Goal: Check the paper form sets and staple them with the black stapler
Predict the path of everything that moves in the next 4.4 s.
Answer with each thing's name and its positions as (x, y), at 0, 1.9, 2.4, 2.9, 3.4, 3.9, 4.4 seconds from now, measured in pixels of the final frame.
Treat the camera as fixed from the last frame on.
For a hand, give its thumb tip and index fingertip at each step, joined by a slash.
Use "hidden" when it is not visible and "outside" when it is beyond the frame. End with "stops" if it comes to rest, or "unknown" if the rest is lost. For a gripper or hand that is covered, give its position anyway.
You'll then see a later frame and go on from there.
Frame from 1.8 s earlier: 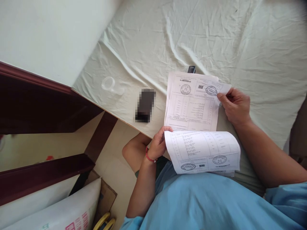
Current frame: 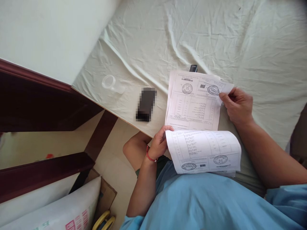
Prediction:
stack of white paper forms: (199, 125) (197, 128) (198, 123) (205, 116) (198, 129) (205, 129) (201, 125)
right hand: (219, 94)/(220, 96) (276, 166)/(275, 171) (253, 119)/(248, 122) (241, 87)/(247, 83) (235, 89)/(225, 101) (234, 103)/(224, 105) (214, 107)/(217, 105)

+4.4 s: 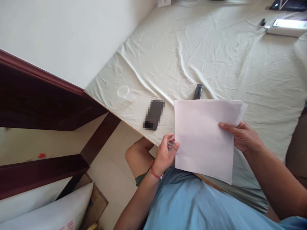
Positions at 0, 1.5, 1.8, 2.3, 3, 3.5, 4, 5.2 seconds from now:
stack of white paper forms: (205, 139) (199, 145) (199, 145) (198, 145) (197, 145) (199, 140) (198, 141) (201, 143)
left hand: (180, 141)/(176, 136) (185, 124)/(186, 124) (182, 124)/(185, 126) (181, 124)/(183, 124) (185, 127)/(185, 122) (187, 120)/(187, 120) (185, 112)/(187, 118) (190, 110)/(191, 113)
right hand: (217, 124)/(219, 122) (219, 109)/(219, 114) (224, 109)/(225, 116) (224, 110)/(223, 116) (213, 117)/(204, 115) (196, 106)/(191, 103) (189, 107)/(191, 113) (199, 106)/(198, 111)

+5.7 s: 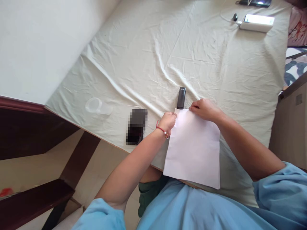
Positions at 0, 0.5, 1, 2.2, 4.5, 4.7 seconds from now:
stack of white paper forms: (194, 147) (194, 148) (194, 150) (187, 127) (185, 135) (189, 128)
right hand: (191, 107)/(191, 112) (189, 110)/(176, 106) (216, 108)/(217, 97) (211, 110)/(213, 111) (229, 168)/(218, 164) (215, 114)/(215, 115)

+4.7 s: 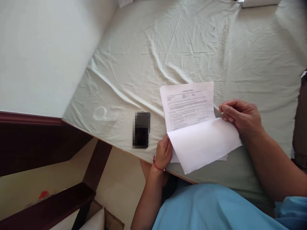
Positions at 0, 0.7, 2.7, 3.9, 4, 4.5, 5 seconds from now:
stack of white paper forms: (194, 127) (198, 127) (194, 133) stops
left hand: (173, 138)/(177, 140) (175, 139)/(178, 140) (175, 144)/(174, 139) (174, 144)/(174, 143) (173, 144)/(174, 144) (173, 145)/(174, 142) (174, 146)/(175, 142)
right hand: (222, 109)/(222, 109) (215, 107)/(220, 105) (231, 122)/(224, 126) (212, 110)/(215, 112) (213, 110)/(215, 112) (214, 109)/(218, 108) (215, 110)/(218, 110)

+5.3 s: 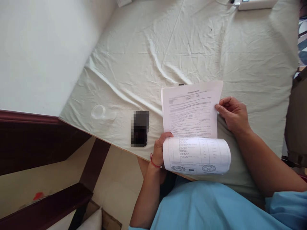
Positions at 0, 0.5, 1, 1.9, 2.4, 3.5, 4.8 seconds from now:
left hand: (172, 144)/(172, 140) (171, 144)/(172, 139) (171, 144)/(172, 140) (172, 140)/(165, 123) (173, 143)/(176, 138) (172, 144)/(174, 144) (173, 146)/(174, 144)
right hand: (214, 106)/(219, 106) (212, 107)/(216, 105) (215, 108)/(216, 106) (214, 106)/(221, 89) (210, 107)/(207, 104) (210, 109)/(206, 107) (211, 109)/(206, 107)

